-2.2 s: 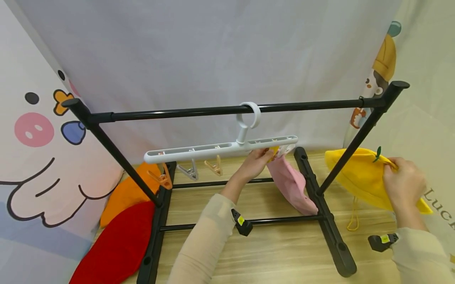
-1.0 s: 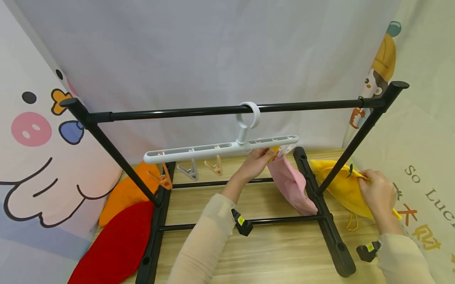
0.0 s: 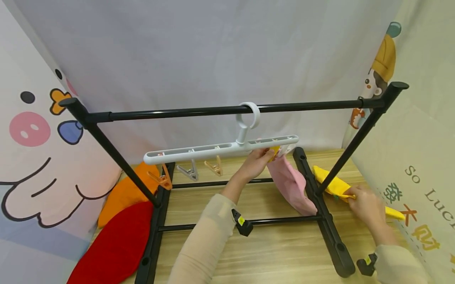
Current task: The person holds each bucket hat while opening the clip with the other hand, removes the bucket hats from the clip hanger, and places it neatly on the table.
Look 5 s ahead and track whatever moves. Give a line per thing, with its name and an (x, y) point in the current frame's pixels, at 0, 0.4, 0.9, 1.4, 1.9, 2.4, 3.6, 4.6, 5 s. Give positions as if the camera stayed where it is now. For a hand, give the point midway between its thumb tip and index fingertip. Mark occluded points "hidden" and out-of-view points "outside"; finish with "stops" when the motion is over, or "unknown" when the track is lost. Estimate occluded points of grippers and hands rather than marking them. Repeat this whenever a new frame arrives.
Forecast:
yellow bucket hat: (338, 188) (348, 191) (348, 191) (348, 190) (347, 184) (343, 179) (339, 173) stops
right hand: (337, 194) (333, 201) (327, 206) (325, 207) (324, 201) (323, 196) (320, 189) (330, 180) (340, 173)

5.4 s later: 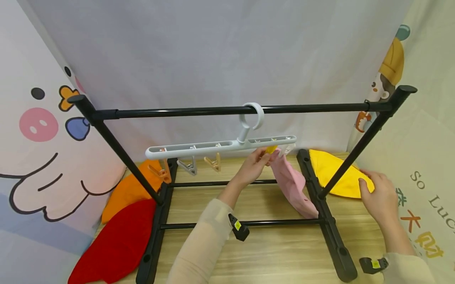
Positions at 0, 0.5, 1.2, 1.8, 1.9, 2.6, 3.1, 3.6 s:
white clip hanger: (223, 146) (223, 146) (223, 146) (223, 146) (223, 146) (223, 146) (232, 147) hidden
left hand: (267, 151) (258, 157) (260, 165) (267, 166) (268, 166) (275, 163) (279, 163) unknown
right hand: (351, 173) (351, 175) (330, 182) (303, 194) (300, 196) (300, 198) (308, 196) unknown

